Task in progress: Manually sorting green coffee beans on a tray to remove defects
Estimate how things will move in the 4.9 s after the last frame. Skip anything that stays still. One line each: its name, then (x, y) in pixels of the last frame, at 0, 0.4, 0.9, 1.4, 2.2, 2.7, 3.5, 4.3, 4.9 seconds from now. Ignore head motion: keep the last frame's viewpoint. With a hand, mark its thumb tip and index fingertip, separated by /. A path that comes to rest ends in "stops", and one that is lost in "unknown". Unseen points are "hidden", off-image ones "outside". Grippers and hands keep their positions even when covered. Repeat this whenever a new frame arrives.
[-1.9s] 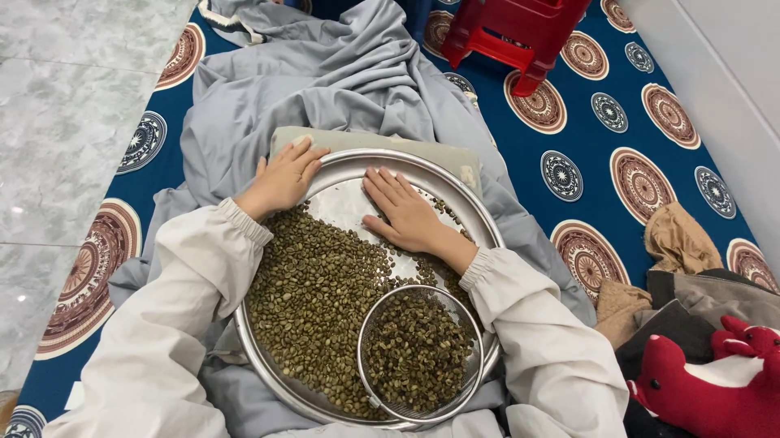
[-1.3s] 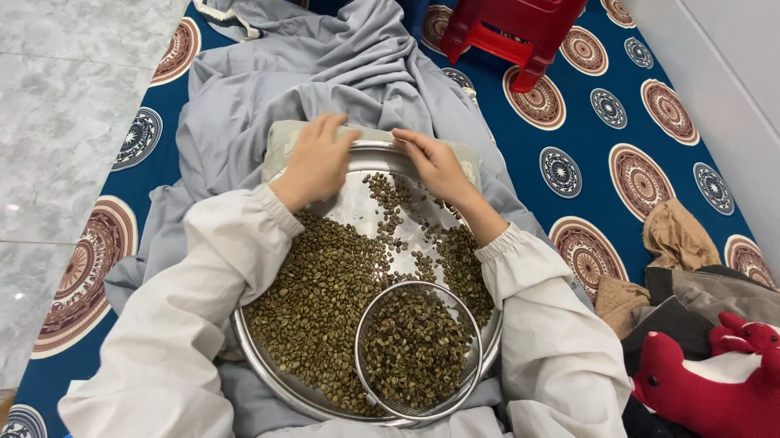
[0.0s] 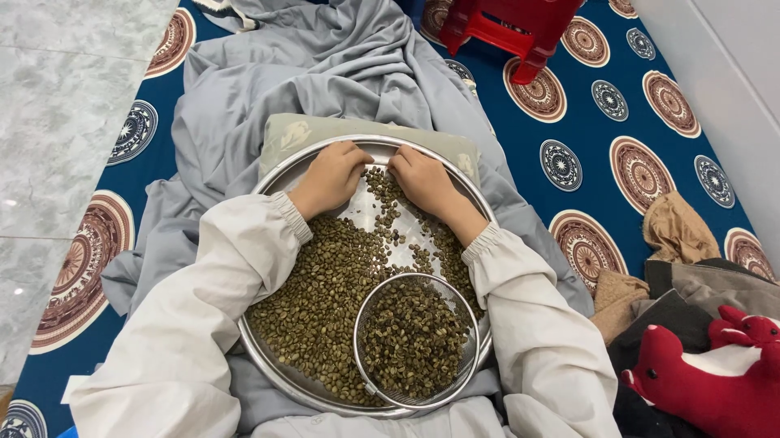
left hand: (361, 165)/(368, 166) (367, 159)/(374, 159) (377, 164)/(383, 168) (358, 143)/(365, 155) (366, 156)/(372, 167) (355, 147)/(366, 165) (373, 157)/(378, 175) (361, 173)/(362, 173) (365, 174)/(362, 178)
right hand: (391, 167)/(395, 165) (396, 161)/(395, 157) (385, 168)/(387, 161) (406, 172)/(399, 168) (398, 160)/(396, 162) (399, 173)/(396, 167) (374, 172)/(371, 169) (391, 176)/(386, 172) (378, 170)/(380, 171)

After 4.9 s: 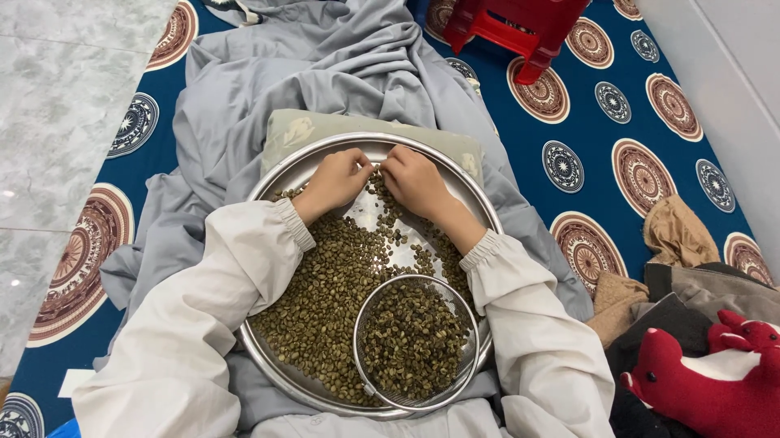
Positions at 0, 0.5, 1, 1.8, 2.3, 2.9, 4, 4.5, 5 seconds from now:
left hand: (369, 171)/(366, 174) (362, 150)/(369, 168) (364, 149)/(369, 169) (371, 157)/(376, 174) (363, 161)/(373, 161) (367, 162)/(375, 164) (383, 182)/(389, 176) (368, 168)/(374, 172) (392, 188)/(401, 179)
right hand: (383, 167)/(385, 168) (394, 174)/(390, 162) (385, 177)/(386, 174) (378, 168)/(373, 168) (381, 200)/(399, 171) (385, 184)/(388, 179) (409, 145)/(379, 158) (418, 139)/(384, 151) (422, 133)/(380, 151)

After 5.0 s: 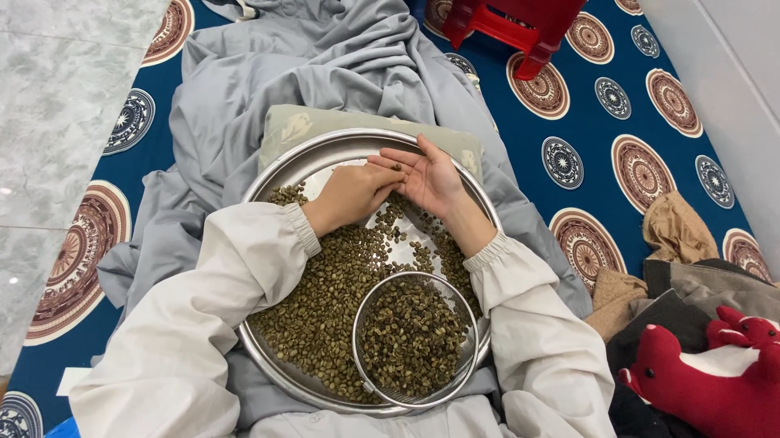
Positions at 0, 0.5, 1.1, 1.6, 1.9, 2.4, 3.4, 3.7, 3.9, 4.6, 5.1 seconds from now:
left hand: (391, 185)/(401, 176) (391, 178)/(388, 169) (349, 148)/(351, 153) (350, 147)/(352, 151) (347, 145)/(349, 150) (347, 147)/(349, 151) (348, 146)/(351, 151) (351, 149)/(354, 154) (351, 150)/(353, 154) (357, 153)/(361, 157) (376, 165)/(379, 169)
right hand: (422, 131)/(379, 148) (420, 129)/(379, 148) (401, 169)/(393, 155) (356, 203)/(352, 162) (357, 191)/(356, 178) (353, 201)/(376, 205) (406, 152)/(397, 155) (416, 157)/(402, 154) (416, 158)/(399, 156) (396, 165)/(389, 156) (419, 147)/(389, 151)

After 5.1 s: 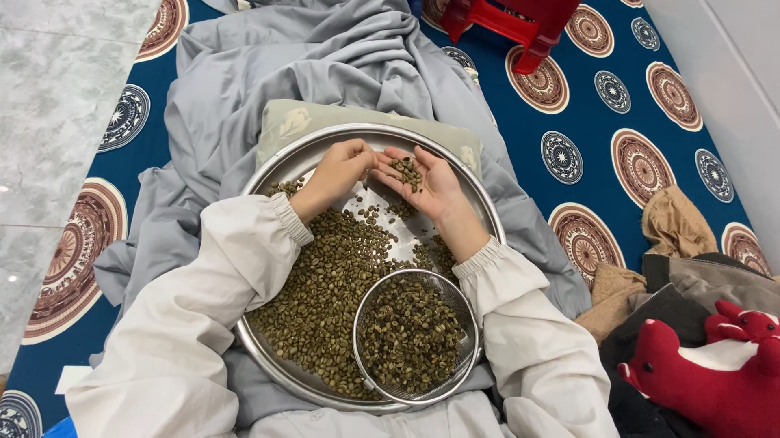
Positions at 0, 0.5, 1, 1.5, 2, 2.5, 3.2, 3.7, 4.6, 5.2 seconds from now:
handful of green coffee beans: (407, 173) (405, 174) (407, 175) (397, 181) (392, 191) (389, 188) (392, 193) (392, 187) (397, 183) (401, 182)
left hand: (376, 161)/(379, 166) (381, 179)/(387, 177) (388, 185)/(383, 179) (361, 143)/(364, 148) (378, 179)/(382, 176) (350, 143)/(358, 149) (384, 183)/(391, 180) (351, 144)/(358, 149) (377, 167)/(388, 160) (379, 172)/(385, 168)
right hand: (419, 144)/(388, 148) (434, 140)/(384, 148) (436, 140)/(386, 147) (424, 141)/(373, 157) (410, 145)/(368, 170) (412, 144)/(364, 167) (411, 146)/(371, 172) (390, 158)/(365, 167) (428, 133)/(372, 155) (429, 138)/(379, 157)

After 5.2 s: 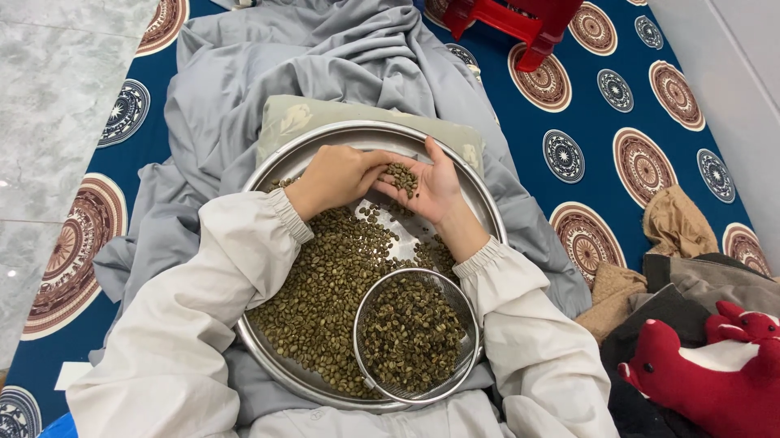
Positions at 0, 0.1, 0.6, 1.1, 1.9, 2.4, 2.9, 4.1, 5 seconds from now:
left hand: (381, 169)/(387, 165) (378, 168)/(379, 163) (377, 167)/(376, 162) (371, 158)/(377, 164) (380, 177)/(383, 169) (392, 184)/(394, 180) (390, 185)/(385, 185) (390, 177)/(397, 173) (373, 149)/(370, 153)

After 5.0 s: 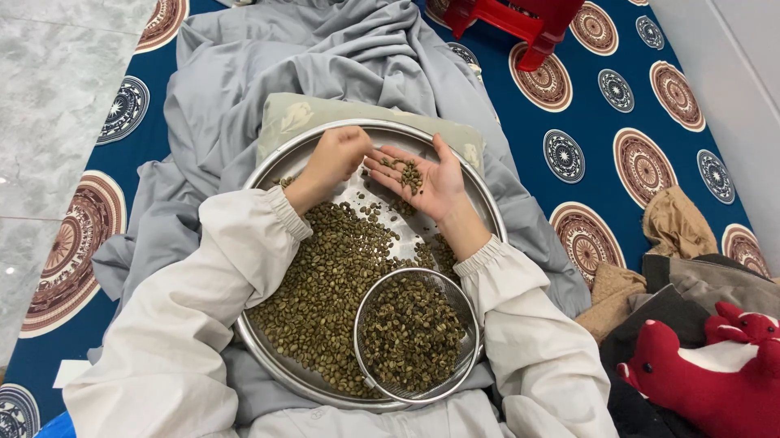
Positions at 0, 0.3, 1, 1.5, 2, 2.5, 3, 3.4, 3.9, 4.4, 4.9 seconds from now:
left hand: (373, 147)/(370, 151) (382, 166)/(384, 164) (376, 174)/(371, 161) (367, 166)/(381, 181) (403, 200)/(412, 193) (398, 197)/(393, 186) (391, 186)/(407, 191) (407, 207)/(408, 201) (382, 150)/(384, 155) (375, 159)/(368, 163) (397, 190)/(400, 177)
right hand: (440, 131)/(382, 145) (439, 134)/(386, 150) (428, 134)/(377, 155) (432, 134)/(378, 153) (439, 138)/(378, 154) (438, 138)/(378, 154) (437, 142)/(383, 154) (438, 135)/(372, 152) (440, 135)/(383, 151) (404, 148)/(383, 139) (431, 137)/(382, 142)

